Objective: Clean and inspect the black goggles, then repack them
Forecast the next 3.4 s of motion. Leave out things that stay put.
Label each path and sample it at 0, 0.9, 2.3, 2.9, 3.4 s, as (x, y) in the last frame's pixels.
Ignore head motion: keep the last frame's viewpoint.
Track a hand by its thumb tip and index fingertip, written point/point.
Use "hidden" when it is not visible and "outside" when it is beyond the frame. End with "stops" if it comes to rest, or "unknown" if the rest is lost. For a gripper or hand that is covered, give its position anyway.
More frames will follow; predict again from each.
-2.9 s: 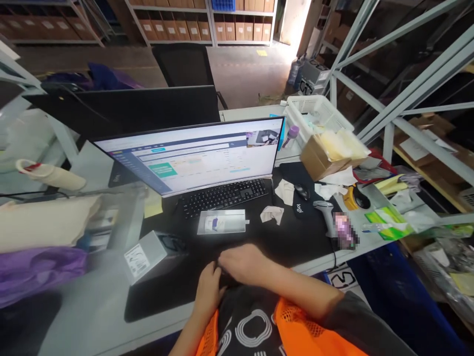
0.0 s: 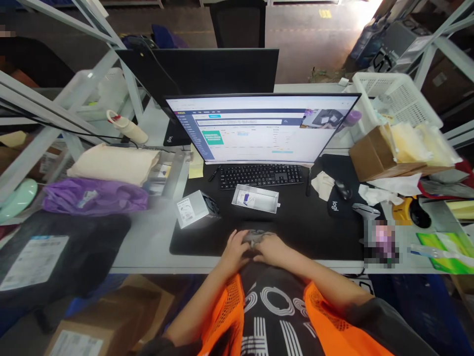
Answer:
black goggles: (255, 238) (266, 238) (256, 235) (276, 237) (293, 226)
left hand: (247, 257)/(249, 250) (255, 246)/(260, 227) (261, 271)/(251, 223) (263, 259)/(278, 225) (243, 213)/(242, 201)
right hand: (255, 259)/(255, 251) (277, 238)/(278, 234) (264, 256)/(273, 271) (292, 226)/(289, 206) (314, 225)/(328, 205)

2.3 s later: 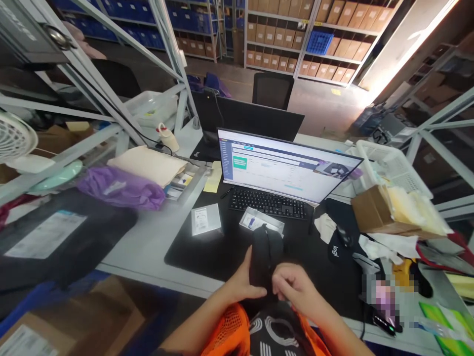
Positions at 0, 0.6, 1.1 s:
black goggles: (266, 255) (280, 264) (297, 258)
left hand: (265, 293)/(259, 244) (263, 286)/(285, 253) (249, 235)/(250, 223)
right hand: (275, 274)/(279, 294) (298, 255)/(297, 236) (318, 260)/(332, 244)

